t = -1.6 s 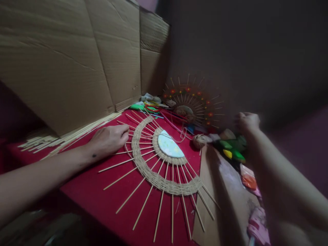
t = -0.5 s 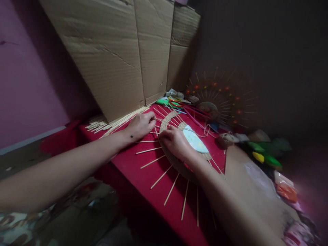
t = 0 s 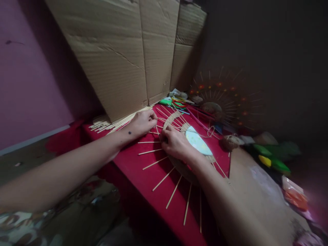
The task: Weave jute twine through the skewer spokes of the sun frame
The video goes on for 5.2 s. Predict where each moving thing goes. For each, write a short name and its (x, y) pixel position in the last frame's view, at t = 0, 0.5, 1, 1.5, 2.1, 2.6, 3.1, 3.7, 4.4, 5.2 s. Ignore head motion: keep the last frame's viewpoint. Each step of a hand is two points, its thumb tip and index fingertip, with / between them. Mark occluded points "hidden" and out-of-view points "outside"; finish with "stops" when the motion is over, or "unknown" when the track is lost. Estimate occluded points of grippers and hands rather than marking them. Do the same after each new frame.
half-sun skewer frame with white center: (188, 152) (188, 153) (190, 153) (189, 154) (199, 158) (201, 160) stops
strand of jute twine: (158, 131) (155, 129) (149, 132) (150, 133) (171, 134) (173, 138) (165, 142) (151, 150) (149, 153) (154, 140)
left hand: (155, 123)/(156, 123) (152, 121)/(152, 122) (140, 125)/(142, 124) (147, 122)/(147, 123) (164, 135)/(165, 137) (168, 135)/(166, 138) (166, 132)/(164, 137) (137, 145)/(135, 148) (137, 144)/(135, 147) (151, 134)/(150, 136)
right hand: (164, 141)/(161, 141) (164, 140)/(163, 141) (167, 140)/(164, 138) (166, 145)/(163, 147) (182, 169)/(178, 170) (181, 169)/(177, 170) (168, 150)/(165, 144) (163, 153)/(162, 153) (163, 148)/(160, 147) (165, 148)/(160, 148)

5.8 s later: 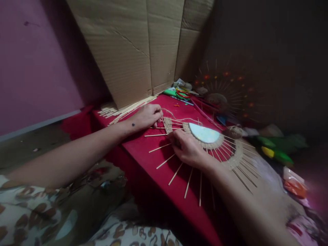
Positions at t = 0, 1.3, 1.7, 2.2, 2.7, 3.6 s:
strand of jute twine: (168, 113) (161, 113) (150, 124) (148, 130) (166, 115) (163, 101)
left hand: (160, 116)/(160, 120) (153, 118)/(152, 118) (139, 126)/(139, 127) (136, 126)/(137, 127) (159, 113)/(158, 115) (159, 106)/(159, 106)
right hand: (176, 146)/(169, 143) (167, 129)/(162, 129) (169, 130)/(163, 129) (169, 130)/(164, 129) (171, 128)/(166, 127) (164, 126)/(163, 123)

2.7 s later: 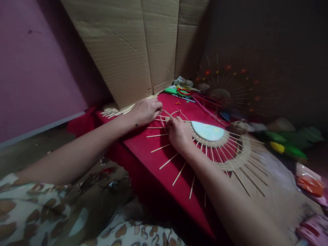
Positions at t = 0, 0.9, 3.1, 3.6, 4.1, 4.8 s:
strand of jute twine: (166, 113) (163, 99) (181, 106) (183, 120) (182, 120) (177, 124)
left hand: (159, 112)/(159, 114) (159, 104)/(159, 105) (178, 109)/(178, 110) (163, 115)/(167, 112) (163, 119)/(162, 120) (163, 121)/(163, 122)
right hand: (172, 126)/(167, 125) (165, 124)/(164, 122) (168, 118)/(164, 114) (169, 113)/(165, 112) (166, 114)/(164, 114) (159, 121)/(155, 120)

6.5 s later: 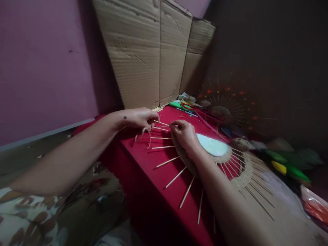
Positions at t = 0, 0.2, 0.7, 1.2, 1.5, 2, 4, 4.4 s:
strand of jute twine: (147, 137) (129, 148) (165, 134) (150, 143) (174, 132) (175, 137) hidden (186, 135)
left hand: (149, 129)/(156, 126) (151, 133)/(159, 117) (160, 137)/(177, 127) (183, 131)/(191, 124) (188, 123)/(191, 123) (179, 138)/(184, 132) (196, 149)/(192, 152) (201, 124)/(201, 123)
right hand: (171, 127)/(168, 127) (174, 126)/(170, 125) (174, 125)/(172, 126) (176, 129)/(171, 128) (175, 133)/(171, 131) (176, 136)/(170, 135) unknown

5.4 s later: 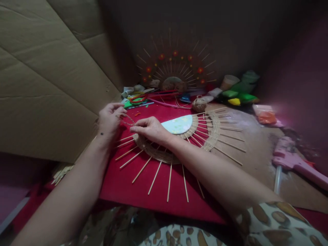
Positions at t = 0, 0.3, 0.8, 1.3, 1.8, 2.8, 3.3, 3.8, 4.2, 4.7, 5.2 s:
strand of jute twine: (129, 120) (142, 123) (169, 140) (174, 166) (164, 174) (146, 208) (156, 202) (159, 191) (155, 185) (156, 196) (156, 202)
left hand: (125, 108)/(125, 106) (142, 123)/(139, 124) (145, 154)/(148, 151) (150, 156)/(153, 156) (159, 165)/(159, 168) (156, 175)/(152, 179) (154, 177)/(156, 178) (159, 174)/(155, 175) (156, 176)/(153, 177) (156, 178)/(155, 178) (157, 173)/(163, 175)
right hand: (128, 129)/(134, 134) (130, 126)/(140, 132) (158, 148)/(158, 153) (168, 168)/(166, 172) (172, 179)/(167, 187) (166, 207)/(158, 213) (156, 184)/(157, 180) (162, 179)/(163, 178) (157, 209)/(160, 211) (164, 234)/(165, 233) (164, 239)/(167, 236)

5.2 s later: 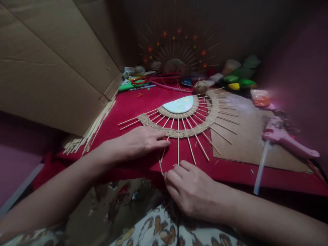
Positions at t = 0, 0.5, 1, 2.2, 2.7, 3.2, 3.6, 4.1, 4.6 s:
strand of jute twine: (161, 166) (164, 165) (167, 166) (181, 137) (189, 138) (193, 143) (194, 149) (195, 153) (196, 155)
left hand: (162, 144)/(167, 147) (164, 144)/(166, 148) (165, 140)/(168, 144) (160, 134)/(163, 127) (177, 132)/(175, 129) (185, 137)/(180, 131) (185, 141)/(180, 133) (187, 144)/(180, 134) (186, 144)/(179, 135)
right hand: (169, 189)/(171, 189) (172, 187)/(176, 189) (175, 196)/(178, 197) (202, 138)/(193, 136) (203, 137)/(200, 140) (210, 148)/(205, 151) (211, 154)/(206, 157) (208, 163)/(203, 166) (214, 166)/(208, 170)

